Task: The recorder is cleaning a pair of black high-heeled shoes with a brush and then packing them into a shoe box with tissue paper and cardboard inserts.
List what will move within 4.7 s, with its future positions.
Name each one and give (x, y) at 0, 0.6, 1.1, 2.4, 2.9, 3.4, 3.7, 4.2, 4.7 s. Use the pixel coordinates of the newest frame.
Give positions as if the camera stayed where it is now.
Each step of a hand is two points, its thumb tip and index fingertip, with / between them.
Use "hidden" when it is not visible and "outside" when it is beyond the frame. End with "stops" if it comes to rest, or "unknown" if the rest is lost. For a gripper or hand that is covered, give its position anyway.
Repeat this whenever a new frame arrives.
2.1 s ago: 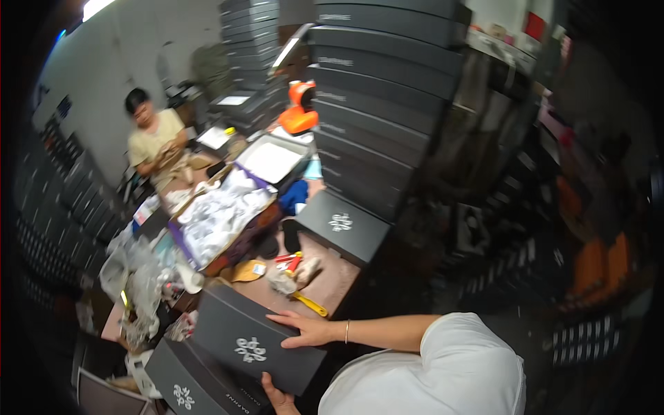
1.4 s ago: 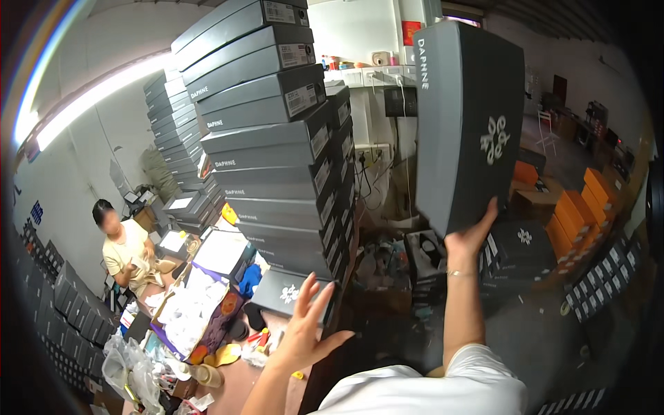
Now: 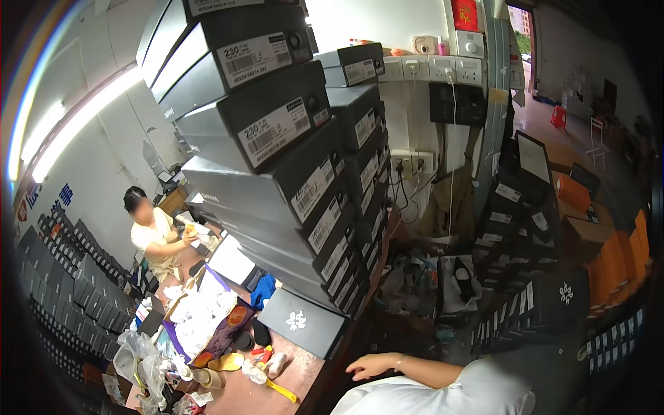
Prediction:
grey shoe box lid: hidden outside (252, 409) outside stops
black high-heeled shoe: hidden hidden hidden outside outside outside (226, 411) (223, 352) (206, 349)
white tissue paper: hidden hidden hidden (242, 405) (137, 402) (179, 397) (179, 407) (180, 375) (202, 376)
right hand: (354, 376)/(348, 369) outside/(275, 414) (257, 405)/(264, 392) (246, 374)/(242, 370) (248, 367)/(243, 363) outside (238, 405)/(241, 404) (250, 344)/(252, 341) (247, 341)/(244, 337)

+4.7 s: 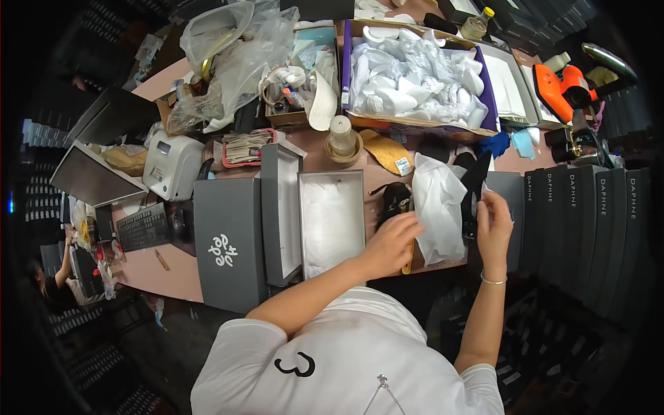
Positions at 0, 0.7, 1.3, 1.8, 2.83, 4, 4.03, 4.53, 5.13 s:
dark grey shoe box: (228, 246) (228, 246) (228, 246) (228, 246) (228, 246) (228, 246) (228, 246) (268, 222) (280, 237)
ribbed white foam wrapping sheet: (333, 223) (332, 219) (307, 209) (351, 210) (366, 227) (393, 226) (392, 225) (386, 231) (390, 237)
left hand: (403, 248)/(419, 226) (321, 225)/(320, 219) (261, 191)/(263, 184) (319, 226)/(319, 211) (293, 244)/(302, 218) (202, 290)/(209, 293) (210, 299)/(222, 307) (236, 265)/(245, 259) (242, 264)/(248, 264)
right hand: (480, 207)/(482, 198) (333, 269)/(330, 258) (339, 271)/(343, 258) (358, 229)/(357, 206) (347, 270)/(331, 257) (342, 242)/(337, 222) (344, 242)/(338, 222) (338, 253)/(332, 239) (333, 255)/(332, 234)

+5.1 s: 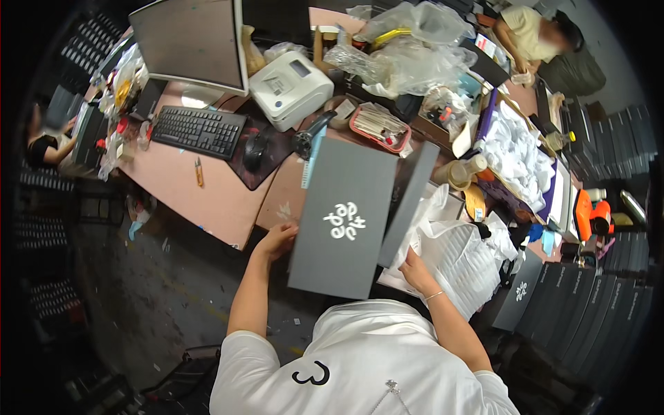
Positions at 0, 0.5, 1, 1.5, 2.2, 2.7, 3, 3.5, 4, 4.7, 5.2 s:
grey shoe box base with white interior: (417, 244) (417, 244) (417, 244) (417, 244) (417, 244) (417, 244) (416, 230) (416, 245) (417, 240) stops
grey shoe box lid: (410, 205) (410, 205) (400, 195) (401, 229) stops
dark grey shoe box: (342, 219) (259, 202) (292, 208) stops
black high-heeled shoe: (482, 230) (482, 230) (482, 230) (482, 230) (482, 230) (482, 230) (482, 230) (482, 230) (465, 251) (478, 281) (478, 233)
white tissue paper: (500, 239) (500, 239) (500, 239) (500, 239) (500, 239) (500, 239) (500, 239) (500, 239) (500, 239) (500, 239) (445, 226)
ribbed white foam wrapping sheet: (453, 261) (435, 252) (451, 265) (441, 254) (416, 235) (427, 234) (423, 231) (420, 241) (426, 240) (494, 264) (494, 264)
left hand: (295, 225)/(298, 228) (228, 197)/(234, 198) (365, 224)/(368, 196) (386, 274)/(394, 255) (341, 235)/(340, 206) (385, 237)/(373, 213) (378, 214)/(375, 198) (389, 236)/(385, 213) (404, 235)/(411, 211) (441, 248)/(435, 266) (423, 194)/(447, 237)
right hand: (395, 257)/(398, 239) (364, 249)/(380, 227) (400, 262)/(410, 242) (372, 253)/(381, 226) (383, 234)/(396, 208) (405, 249)/(422, 227) (420, 252)/(432, 231) (420, 260)/(436, 240) (451, 259)/(460, 248) (474, 264)/(491, 247) (439, 249)/(443, 236)

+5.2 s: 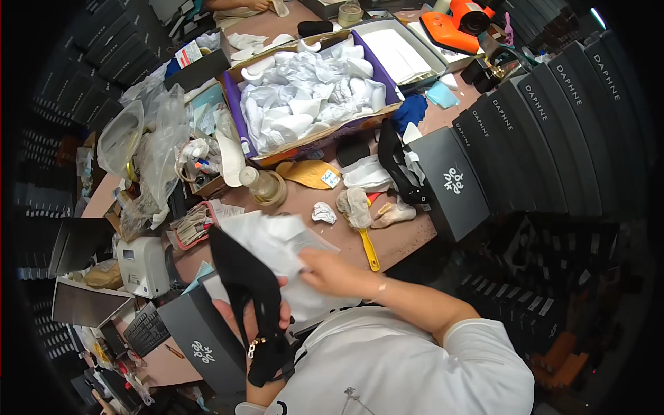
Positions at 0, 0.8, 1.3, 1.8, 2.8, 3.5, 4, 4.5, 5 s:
black high-heeled shoe: (252, 296) (293, 261) (300, 237) (282, 217) (227, 411) (187, 362) (242, 331) (252, 335) (266, 347)
black high-heeled shoe: (397, 163) (342, 207) (328, 256) stops
white tissue paper: (285, 254) (236, 264) stops
white tissue paper: (366, 173) (366, 173) (372, 166) (320, 207) stops
black oval sponge pad: hidden (387, 144) (387, 144) (385, 158) (325, 336) (346, 261) (298, 283) (308, 294) (321, 296)
left hand: (212, 295)/(278, 281) (244, 261)/(291, 247) (251, 261)/(302, 248) (258, 248)/(304, 240) (255, 294)/(269, 257) (210, 311)/(225, 265) (242, 308)/(252, 282) (255, 290)/(259, 277) (260, 299)/(262, 282)
right hand: (303, 274)/(296, 259) (363, 225)/(362, 213) (386, 183)/(385, 174) (383, 162)/(377, 150) (316, 319)/(305, 312) (354, 269)/(343, 245) (300, 297)/(284, 270) (308, 322)/(293, 274) (311, 317)/(297, 278)

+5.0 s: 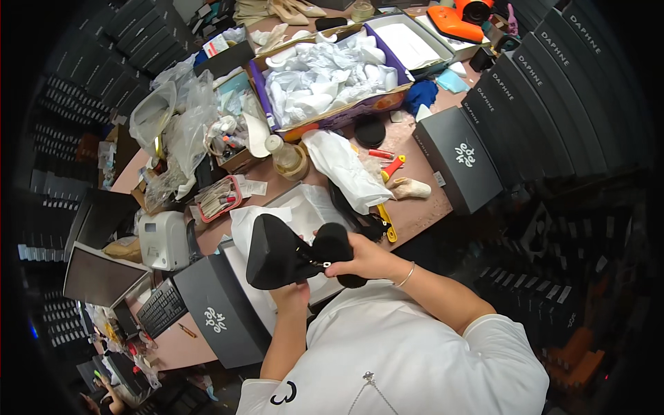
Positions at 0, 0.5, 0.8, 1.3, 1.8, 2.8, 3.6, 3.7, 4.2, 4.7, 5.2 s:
black high-heeled shoe: (282, 254) (250, 248) (260, 267) (281, 260) (275, 280) (287, 293) (270, 277) (262, 277) (326, 218) (318, 250) (335, 257)
black oval sponge pad: (339, 252) (361, 235) (407, 141) (400, 138) stops
yellow brush with red handle: (392, 168) (392, 168) (392, 168) (392, 168) (328, 244) (307, 257) (289, 296) (315, 243) (346, 240) (342, 265) (405, 168)
left hand: (279, 254)/(282, 238) (272, 243)/(278, 228) (274, 247)/(279, 234) (286, 232)/(294, 229) (291, 241)/(304, 234) (273, 250)/(277, 241) (247, 237)/(272, 232) (254, 235)/(276, 231) (313, 255)/(311, 241) (322, 284)/(340, 256) (341, 294)/(341, 286)
right hand: (328, 274)/(316, 236) (353, 231)/(355, 222) (398, 148)/(412, 125) (407, 177)/(402, 172) (329, 255)/(324, 241) (329, 271)/(312, 255) (305, 287)/(287, 279) (333, 253)/(319, 240) (319, 256)/(322, 236) (333, 282)/(329, 254) (389, 234)/(378, 208)

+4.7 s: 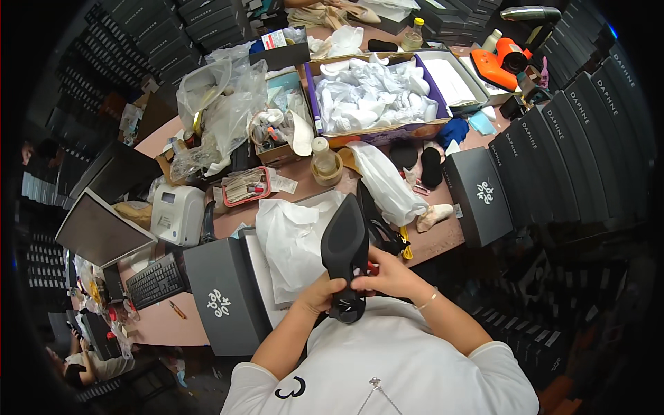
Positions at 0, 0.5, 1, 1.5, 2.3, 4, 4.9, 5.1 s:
black high-heeled shoe: (347, 252) (360, 262) (341, 259) (323, 254) (298, 233) (315, 230) (353, 265) (356, 263)
black oval sponge pad: (431, 167) (431, 167) (431, 167) (431, 167) (431, 167) (382, 245) (358, 227) (344, 277)
yellow brush with red handle: (368, 270) (444, 190) (421, 173) (329, 254) (348, 273) (424, 194) stops
left hand: (347, 284)/(363, 263) (358, 298)/(358, 291) (345, 293)/(343, 284) (295, 234)/(334, 242) (266, 221)/(299, 219) (286, 216)/(323, 221) (321, 258)/(366, 270) (322, 259)/(365, 271)
right hand: (357, 284)/(355, 258) (417, 247)/(414, 221) (406, 221)/(398, 196) (354, 274)/(340, 252) (373, 288)/(364, 268) (391, 256)/(381, 247) (363, 244)/(353, 234) (366, 268)/(355, 262)

